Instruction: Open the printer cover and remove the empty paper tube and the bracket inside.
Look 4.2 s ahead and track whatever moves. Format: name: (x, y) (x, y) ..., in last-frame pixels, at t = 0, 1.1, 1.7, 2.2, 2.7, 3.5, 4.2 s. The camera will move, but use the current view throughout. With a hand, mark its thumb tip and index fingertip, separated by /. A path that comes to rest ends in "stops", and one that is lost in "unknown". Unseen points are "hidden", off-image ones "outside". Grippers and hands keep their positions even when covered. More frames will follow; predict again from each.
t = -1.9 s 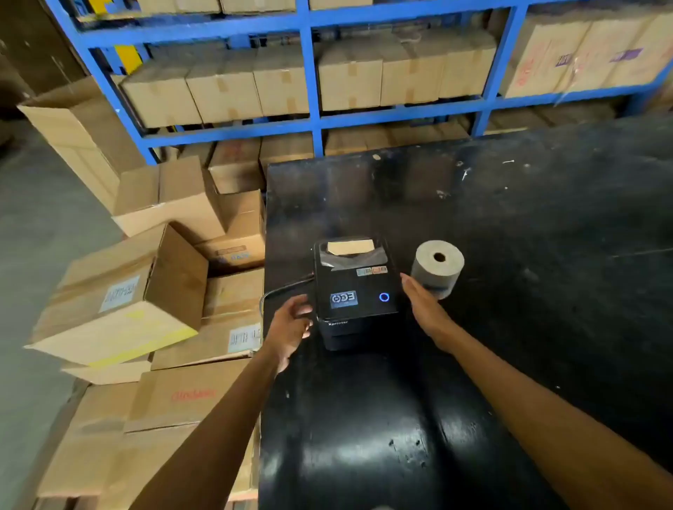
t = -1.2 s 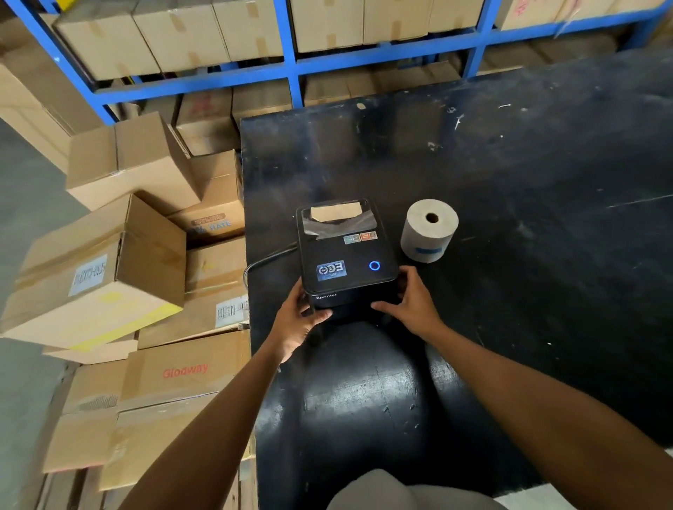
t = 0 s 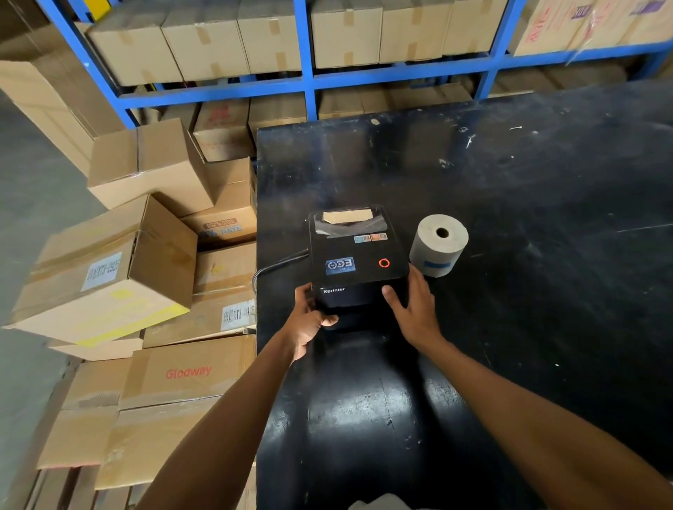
black label printer cover: (354, 250) (343, 173) stops
empty brown cardboard tube: (348, 217) (350, 246) (349, 235) (383, 253) (453, 305) (472, 322) (450, 325)
black spindle bracket: hidden (373, 242) (372, 232) (410, 253) (480, 308) (491, 316) (506, 328)
black bracket end disc: hidden (319, 251) (323, 243) (352, 255) (435, 350) hidden hidden
left hand: (332, 326)/(319, 292) (326, 265)/(313, 240) (324, 238)/(323, 237) (348, 245)/(355, 254) (440, 335)/(425, 343) (480, 307)/(461, 325) (457, 314)/(443, 322)
right hand: (385, 285)/(400, 264) (385, 250)/(378, 240) (380, 229)/(377, 228) (420, 247)/(412, 249) (491, 304)/(478, 303) (493, 312)/(485, 314) (530, 316)/(520, 320)

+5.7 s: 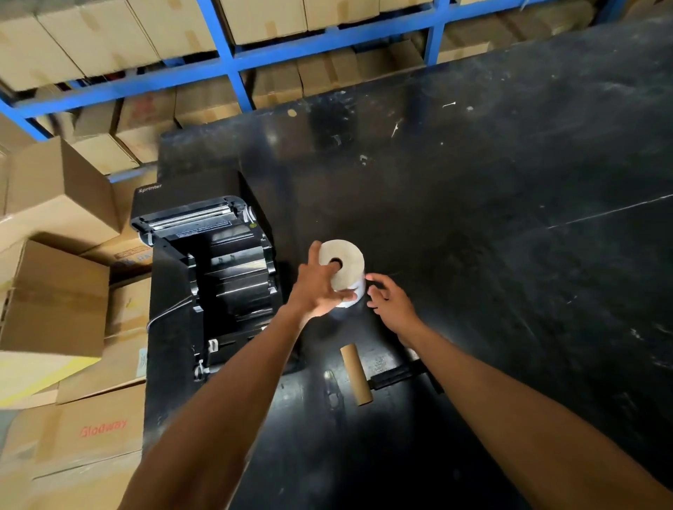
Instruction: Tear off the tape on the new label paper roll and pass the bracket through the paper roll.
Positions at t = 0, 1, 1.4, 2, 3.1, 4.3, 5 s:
black spindle bracket: (400, 373) (400, 373) (400, 373) (400, 373) (400, 373) (416, 371) (397, 319)
white label paper roll: (342, 271) (358, 297) (354, 306) (336, 287) (350, 302) (336, 336) (321, 338)
blue tape strip: hidden (360, 293) (362, 301) (352, 287) (435, 345) stops
left hand: (353, 297)/(337, 275) (347, 283)/(353, 287) (345, 292)/(353, 295) (331, 272)/(332, 278) (341, 289)/(337, 295) (316, 322)/(321, 324) (296, 328)/(306, 321)
right hand: (371, 290)/(364, 280) (372, 263)/(370, 256) (372, 273)/(367, 258) (359, 267)/(354, 269) (445, 339)/(430, 334) (447, 361)/(438, 356) (426, 323)/(411, 316)

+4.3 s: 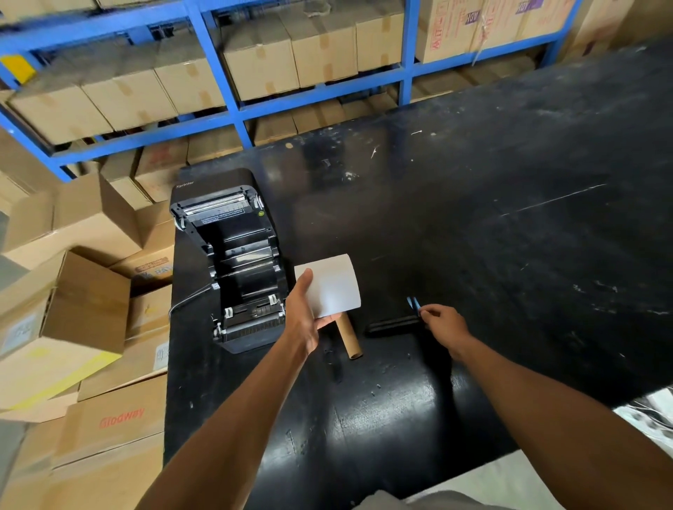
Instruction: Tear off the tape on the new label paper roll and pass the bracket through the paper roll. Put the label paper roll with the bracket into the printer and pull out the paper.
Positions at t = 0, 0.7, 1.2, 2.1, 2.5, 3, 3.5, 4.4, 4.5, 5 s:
black spindle bracket: (399, 324) (378, 276) (361, 268) (363, 264) (323, 253) (334, 270) (315, 280) (234, 259) (221, 263) (203, 266)
black bracket end disc: hidden hidden hidden hidden hidden hidden (319, 352) (222, 259) (213, 261) (202, 267)
white label paper roll: (329, 285) (317, 284) (319, 275) (330, 266) (349, 255) (359, 274) (341, 281) (268, 258) (258, 262) (239, 263)
left hand: (313, 274)/(318, 280) (298, 275)/(305, 276) (302, 265)/(288, 277) (319, 252)/(295, 258) (309, 253)/(303, 253) (348, 354)/(321, 339) (315, 363)/(310, 358) (218, 264)/(218, 256) (210, 262)/(207, 254) (193, 266)/(198, 260)
right hand: (424, 315)/(417, 314) (401, 279)/(390, 276) (373, 267)/(367, 258) (359, 234)/(343, 263) (370, 236)/(359, 249) (382, 256)/(368, 270) (363, 261)/(351, 274) (283, 236)/(287, 253) (272, 241)/(278, 255) (253, 242)/(257, 257)

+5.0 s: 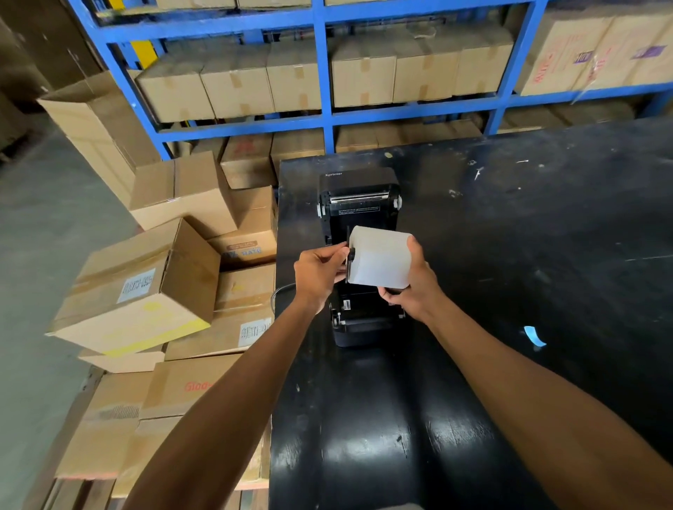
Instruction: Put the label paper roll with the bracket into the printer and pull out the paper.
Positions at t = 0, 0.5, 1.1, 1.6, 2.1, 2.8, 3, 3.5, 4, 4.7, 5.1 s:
white label paper roll: (380, 258) (377, 251) (357, 254) (358, 251) (362, 254) (363, 261) (362, 261) (363, 264) stops
left hand: (343, 252)/(343, 247) (345, 254)/(344, 250) (345, 245)/(349, 260) (350, 247)/(351, 257) (355, 252)/(347, 252) (355, 261)/(346, 259) (354, 262)/(343, 260) (354, 264)/(342, 258) (354, 270)/(339, 263) (347, 273)/(333, 267) (347, 276)/(334, 278)
right hand: (402, 239)/(395, 255) (398, 232)/(398, 249) (368, 231)/(380, 236) (374, 235)/(380, 236) (382, 250)/(385, 249) (382, 259)/(386, 256) (381, 261)/(385, 258) (382, 265)/(387, 261) (382, 270)/(387, 273) (384, 280)/(389, 281) (384, 282)/(387, 282)

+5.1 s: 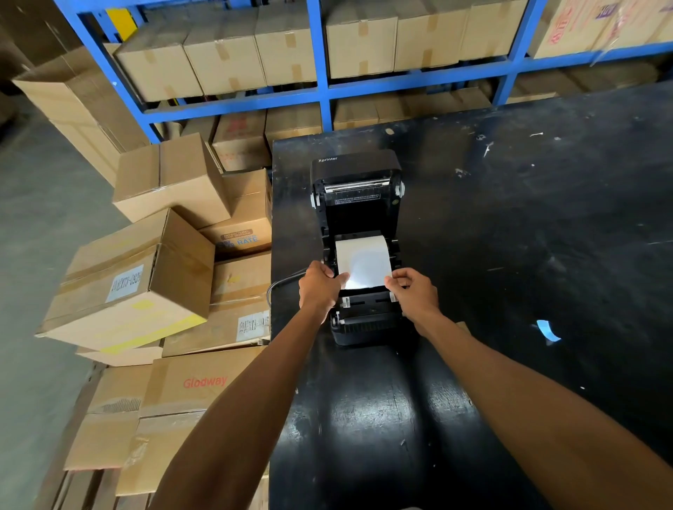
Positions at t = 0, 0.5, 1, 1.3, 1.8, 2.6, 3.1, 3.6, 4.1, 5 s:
left hand: (346, 272)/(332, 275) (348, 279)/(335, 279) (347, 288)/(334, 278) (349, 287)/(336, 278) (346, 287)/(333, 280) stops
right hand: (386, 278)/(389, 277) (389, 278)/(389, 279) (389, 283)/(389, 280) (388, 285)/(390, 281) (392, 282)/(391, 286) (392, 280)/(392, 283) (394, 281)/(393, 286) (392, 283)/(392, 287) (393, 286)/(390, 290) (393, 288)/(392, 295)

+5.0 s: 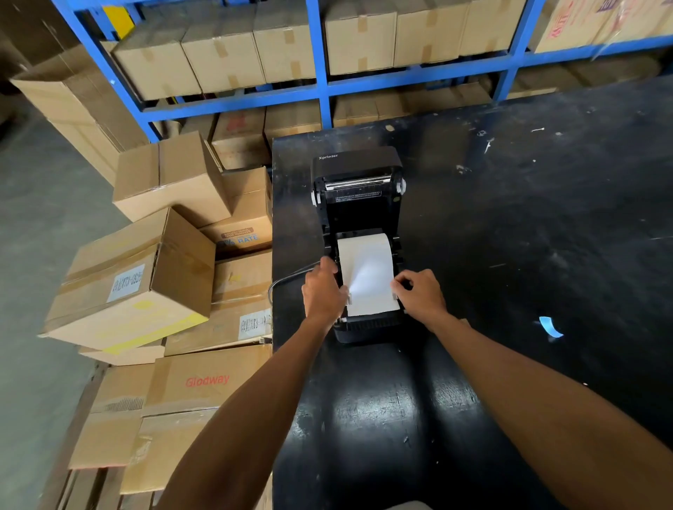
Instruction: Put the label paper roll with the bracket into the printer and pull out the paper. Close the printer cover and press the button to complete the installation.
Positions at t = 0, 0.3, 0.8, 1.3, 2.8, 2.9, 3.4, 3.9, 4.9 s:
black label printer cover: (357, 187) (357, 187) (357, 187) (357, 187) (358, 187) (355, 185) (362, 199) (368, 259) (367, 271)
left hand: (346, 289)/(337, 274) (380, 322)/(370, 306) (371, 309)/(374, 309) (355, 324)/(362, 322) (299, 184)/(294, 183) (304, 171)/(306, 176) (309, 189)/(328, 200) (334, 270)/(344, 253) (333, 285)/(325, 266)
right hand: (395, 286)/(393, 293) (394, 288)/(393, 293) (393, 316)/(389, 304) (397, 318)/(391, 320) (395, 181)/(407, 175) (397, 162)/(404, 166) (412, 174)/(406, 197) (417, 246)/(410, 257) (407, 262)/(409, 259)

